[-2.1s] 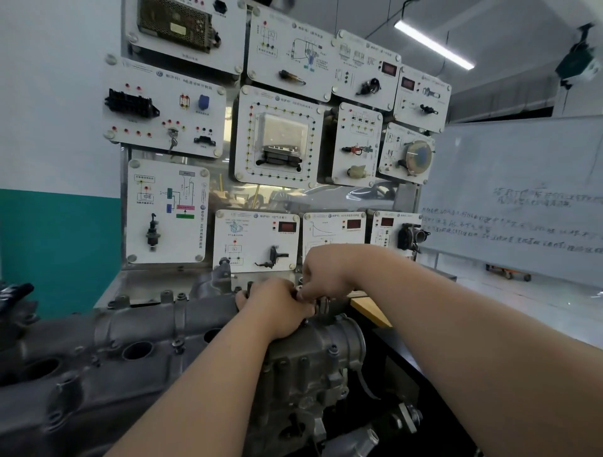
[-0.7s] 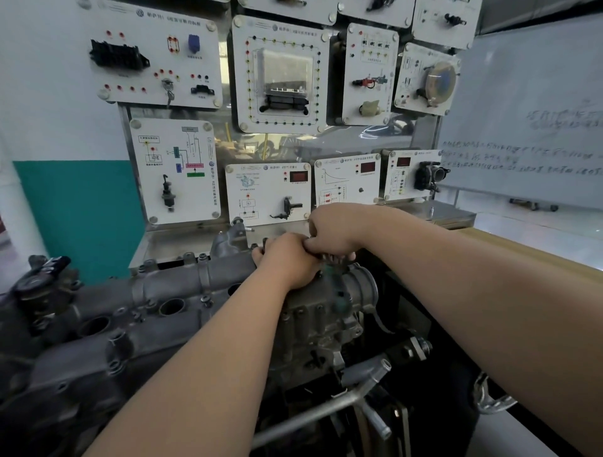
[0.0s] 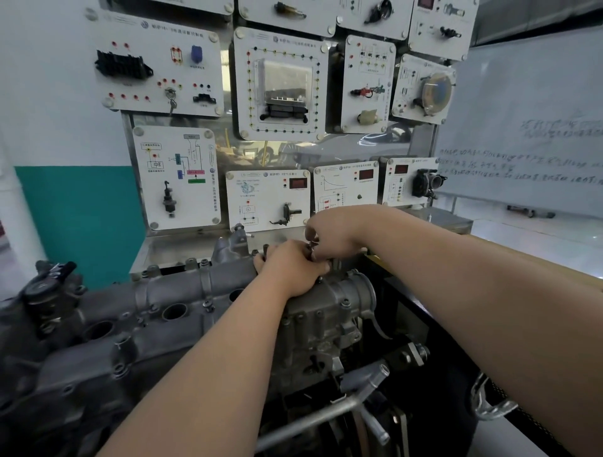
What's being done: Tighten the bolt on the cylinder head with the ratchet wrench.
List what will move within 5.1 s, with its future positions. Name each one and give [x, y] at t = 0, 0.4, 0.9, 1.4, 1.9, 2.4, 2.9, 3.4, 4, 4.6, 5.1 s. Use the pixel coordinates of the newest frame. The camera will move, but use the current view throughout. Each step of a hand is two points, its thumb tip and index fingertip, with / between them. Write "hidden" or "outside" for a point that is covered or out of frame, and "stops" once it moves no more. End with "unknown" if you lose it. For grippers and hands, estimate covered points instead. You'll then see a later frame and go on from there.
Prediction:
green-handled ratchet wrench: [315, 246] [354, 261] [362, 272] [312, 279] [319, 284] [338, 283] [353, 279] [316, 241] [320, 280] [364, 244] [349, 248]
left hand: [326, 262]/[320, 259] [328, 262]/[318, 263] [327, 264]/[318, 260] [310, 259]/[310, 263] [309, 262]/[315, 259] [322, 261]/[321, 260] [327, 263]/[319, 260] [333, 265]/[316, 260] [307, 256]/[311, 252] [329, 257]/[305, 262] [319, 257]/[308, 259]
right hand: [313, 257]/[322, 250] [314, 257]/[312, 237] [310, 254]/[340, 262] [308, 246]/[329, 263] [311, 248]/[329, 261] [309, 245]/[330, 252] [308, 248]/[333, 247] [311, 246]/[329, 236] [292, 294]/[289, 264] [355, 234]/[344, 245] [326, 244]/[327, 238]

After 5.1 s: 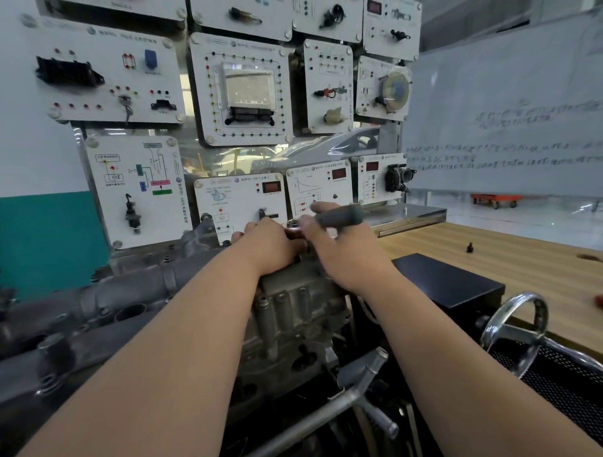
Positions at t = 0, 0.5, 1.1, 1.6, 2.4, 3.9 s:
green-handled ratchet wrench: [328, 220] [341, 217] [341, 225] [304, 253] [332, 246] [349, 231]
left hand: [298, 241]/[287, 246] [305, 243]/[290, 247] [309, 246]/[293, 251] [284, 230]/[275, 212] [303, 241]/[286, 225] [307, 235]/[310, 233]
right hand: [302, 215]/[304, 215] [341, 212]/[337, 215] [344, 210]/[331, 233] [271, 243]/[285, 235] [311, 242]/[306, 225] [333, 221]/[331, 216]

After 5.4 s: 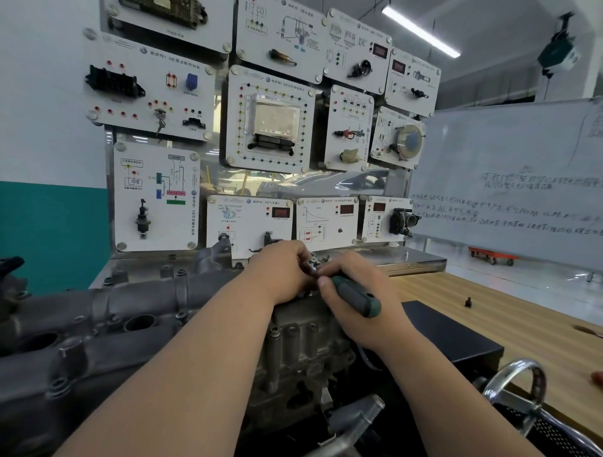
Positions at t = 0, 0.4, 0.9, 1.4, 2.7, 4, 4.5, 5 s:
green-handled ratchet wrench: [341, 285] [335, 282] [305, 297] [359, 267] [357, 282] [338, 290] [327, 297] [308, 296]
left hand: [313, 280]/[312, 267] [304, 276]/[306, 273] [308, 264]/[310, 268] [322, 277]/[310, 271] [322, 280]/[305, 287] [313, 277]/[306, 279] [313, 276]/[306, 277] [305, 275]/[305, 275]
right hand: [318, 279]/[317, 279] [309, 275]/[314, 268] [282, 297]/[288, 261] [341, 266]/[340, 263] [309, 270]/[325, 275] [302, 268]/[328, 281] [304, 267]/[322, 281] [298, 265]/[311, 276]

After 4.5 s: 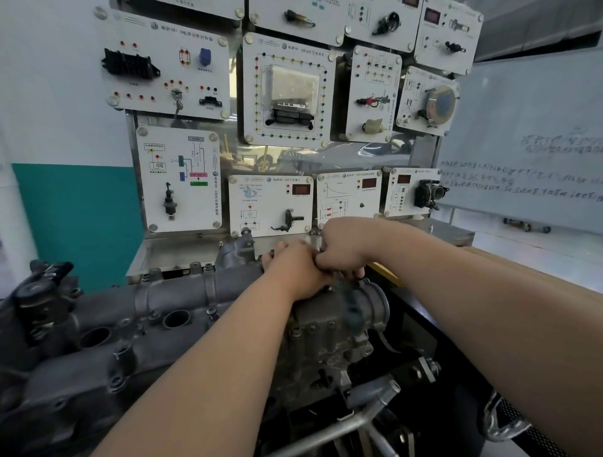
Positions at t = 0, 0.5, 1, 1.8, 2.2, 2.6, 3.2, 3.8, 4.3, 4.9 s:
green-handled ratchet wrench: [346, 292] [328, 289] [370, 282] [318, 296] [360, 298] [474, 346] outside hidden hidden hidden
small bit socket: hidden hidden hidden hidden hidden [432, 276] outside hidden hidden hidden
left hand: [333, 270]/[326, 269] [325, 269]/[325, 267] [337, 274]/[331, 275] [320, 268]/[326, 261] [324, 261]/[320, 272] [427, 280]/[428, 297] outside outside outside outside
right hand: [323, 262]/[341, 277] [318, 261]/[331, 269] [322, 265]/[332, 262] [319, 259]/[336, 268] [320, 250]/[335, 261] [447, 257]/[439, 284] outside outside outside outside

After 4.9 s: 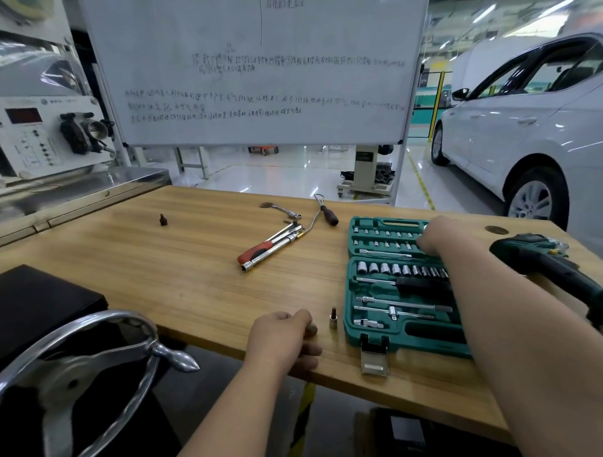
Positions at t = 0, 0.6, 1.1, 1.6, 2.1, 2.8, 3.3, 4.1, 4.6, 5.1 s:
small bit socket: hidden [308, 316] outside hidden hidden hidden hidden hidden hidden hidden
left hand: [309, 315]/[311, 325] [304, 309]/[311, 317] outside unknown
right hand: [428, 241]/[436, 245] [417, 236]/[425, 245] outside unknown

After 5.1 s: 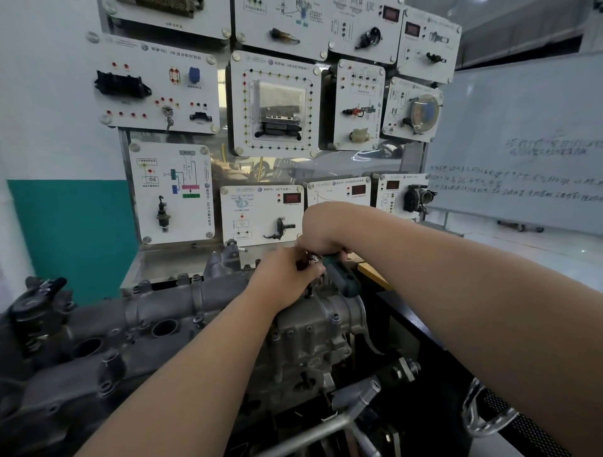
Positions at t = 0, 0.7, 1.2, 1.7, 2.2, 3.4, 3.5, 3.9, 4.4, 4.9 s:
green-handled ratchet wrench: [333, 267] [308, 244] [310, 250] [268, 222] [259, 251] [239, 286] [290, 274] [297, 269] [258, 250] [256, 248]
small bit socket: hidden hidden hidden [269, 272] [259, 299] hidden hidden hidden [259, 302] [258, 301]
short chrome extension bar: [314, 261] [309, 257] [290, 249] [269, 240] hidden hidden hidden hidden hidden [255, 263]
left hand: [315, 260]/[306, 274] [318, 260]/[311, 272] [320, 262]/[311, 277] [278, 243]/[269, 260] [268, 267]/[262, 285] [253, 259]/[252, 269] [256, 261]/[253, 275] [257, 263]/[256, 277] [263, 269]/[260, 283] [259, 269]/[262, 280]
right hand: [306, 239]/[327, 255] [308, 256]/[311, 250] [302, 255]/[324, 254] [259, 228]/[276, 231] [248, 256]/[279, 254] [225, 250]/[263, 258] [235, 259]/[265, 258] [238, 261]/[264, 251] [249, 264]/[253, 239] [251, 262]/[245, 234]

